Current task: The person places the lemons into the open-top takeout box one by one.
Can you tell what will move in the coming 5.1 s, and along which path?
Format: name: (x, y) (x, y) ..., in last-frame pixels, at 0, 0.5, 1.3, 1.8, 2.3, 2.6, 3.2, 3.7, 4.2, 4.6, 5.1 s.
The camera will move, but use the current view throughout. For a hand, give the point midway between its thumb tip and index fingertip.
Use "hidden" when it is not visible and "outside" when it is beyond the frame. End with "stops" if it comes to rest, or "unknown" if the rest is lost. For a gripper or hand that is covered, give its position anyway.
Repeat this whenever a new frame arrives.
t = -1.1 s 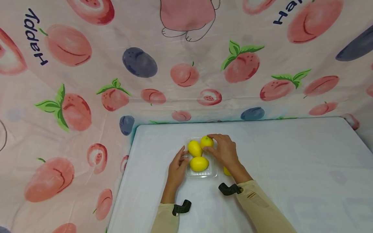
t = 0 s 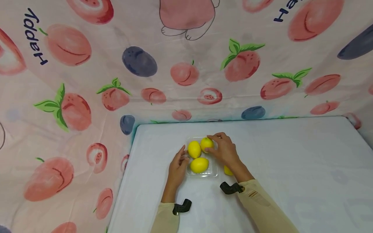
yellow lemon: (228, 170) (228, 170) (228, 170) (228, 170) (228, 170) (232, 166) (230, 168) (232, 164) (232, 160) (231, 160) (226, 158)
right hand: (207, 142) (208, 142) (223, 141) (232, 148) (235, 156) (233, 159) (230, 163) (231, 160) (230, 157) (228, 155) (224, 154)

